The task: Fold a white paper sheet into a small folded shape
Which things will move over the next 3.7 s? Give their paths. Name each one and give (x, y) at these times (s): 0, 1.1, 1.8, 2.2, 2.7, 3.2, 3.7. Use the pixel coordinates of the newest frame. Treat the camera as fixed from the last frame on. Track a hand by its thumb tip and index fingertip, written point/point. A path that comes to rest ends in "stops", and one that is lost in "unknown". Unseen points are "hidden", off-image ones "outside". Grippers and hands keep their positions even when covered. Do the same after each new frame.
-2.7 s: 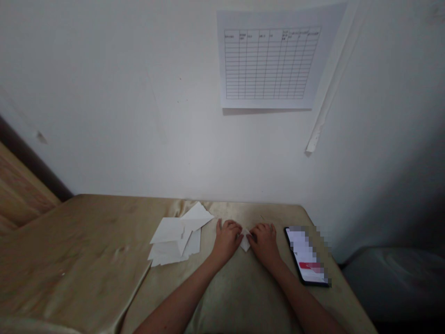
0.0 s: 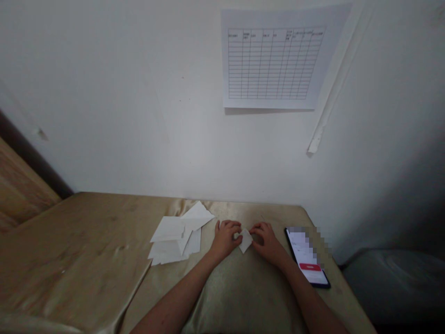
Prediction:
left hand: (241, 238)/(243, 235) (242, 247)/(242, 236) (244, 256)/(242, 236) stops

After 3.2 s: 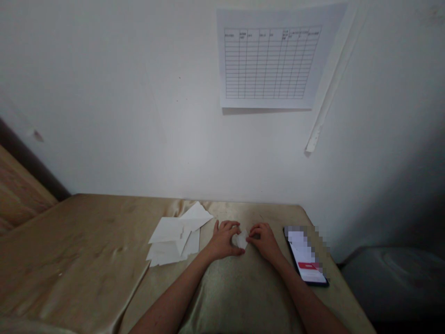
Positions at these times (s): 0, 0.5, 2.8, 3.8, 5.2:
left hand: (243, 256)/(241, 237) (243, 257)/(241, 237) (242, 237)/(240, 234) (241, 231)/(239, 234) (242, 235)/(241, 235)

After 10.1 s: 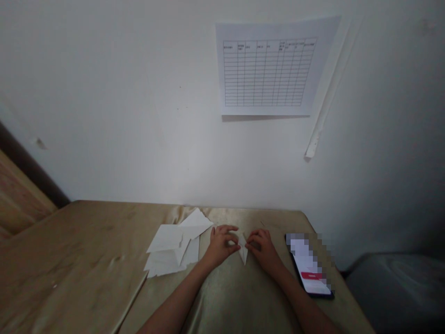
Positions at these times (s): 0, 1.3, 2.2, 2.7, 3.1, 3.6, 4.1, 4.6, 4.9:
small folded white paper: (244, 250) (242, 252) (242, 251) (241, 244) (242, 245) (243, 243) (243, 243) stops
left hand: (239, 250)/(238, 247) (241, 249)/(238, 245) (240, 248)/(238, 244) (238, 239)/(241, 228) (236, 241)/(237, 240) (240, 243)/(240, 242) (236, 240)/(239, 242) (237, 239)/(240, 227) (244, 256)/(247, 238)
right hand: (248, 244)/(247, 246) (242, 251)/(246, 247) (244, 266)/(246, 243) (248, 251)/(242, 244) (254, 247)/(243, 244) (249, 245)/(244, 246) (250, 245)/(246, 246) (251, 244)/(246, 243) (252, 242)/(248, 242)

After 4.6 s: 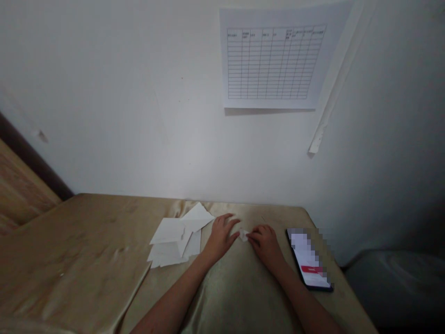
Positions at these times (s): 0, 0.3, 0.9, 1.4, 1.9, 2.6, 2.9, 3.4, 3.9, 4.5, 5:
left hand: (238, 233)/(241, 222) (244, 250)/(248, 233) (248, 245)/(249, 230) stops

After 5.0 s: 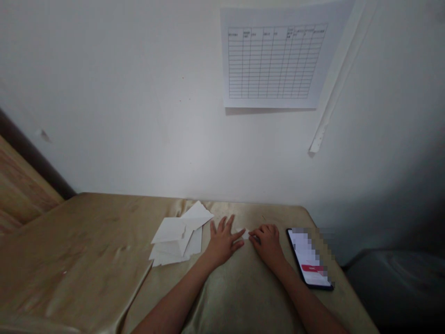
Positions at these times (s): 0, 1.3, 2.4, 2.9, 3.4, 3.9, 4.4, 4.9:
left hand: (242, 244)/(246, 230) (244, 245)/(246, 223) (246, 242)/(237, 221) (240, 235)/(230, 214) (252, 249)/(248, 227) (247, 240)/(239, 220) (241, 235)/(239, 218) (242, 238)/(242, 225)

